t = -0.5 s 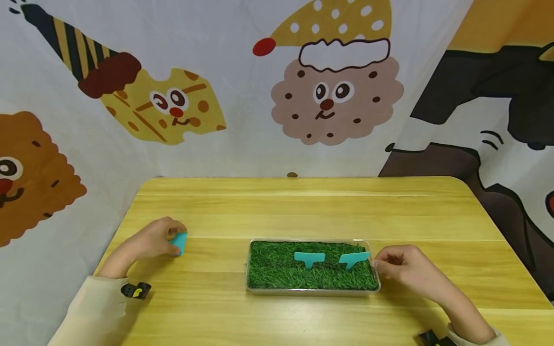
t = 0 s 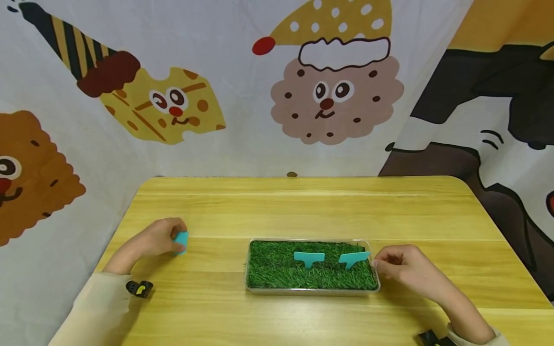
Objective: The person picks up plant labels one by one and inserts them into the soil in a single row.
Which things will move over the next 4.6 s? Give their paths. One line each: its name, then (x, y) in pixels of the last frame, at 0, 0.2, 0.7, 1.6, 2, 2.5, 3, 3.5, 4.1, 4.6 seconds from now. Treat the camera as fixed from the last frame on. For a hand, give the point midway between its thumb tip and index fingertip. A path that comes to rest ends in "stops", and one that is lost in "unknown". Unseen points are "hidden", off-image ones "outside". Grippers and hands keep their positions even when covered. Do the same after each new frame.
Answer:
turquoise T-shaped plant label: (181, 242) (184, 243) (188, 250) (187, 249) (189, 247) (190, 244) (189, 228) (194, 214) (209, 215) (217, 217)
left hand: (186, 243) (188, 243) (185, 240) (190, 250) (188, 249) (193, 244) (193, 221) (192, 210) (206, 213) (215, 217)

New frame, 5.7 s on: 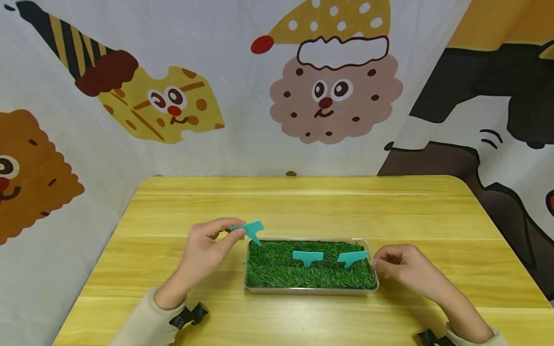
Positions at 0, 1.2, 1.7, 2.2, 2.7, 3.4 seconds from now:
turquoise T-shaped plant label: (249, 230) (271, 249) (272, 252) stops
left hand: (247, 231) (271, 249) (273, 253) (272, 256) (271, 258) (269, 254)

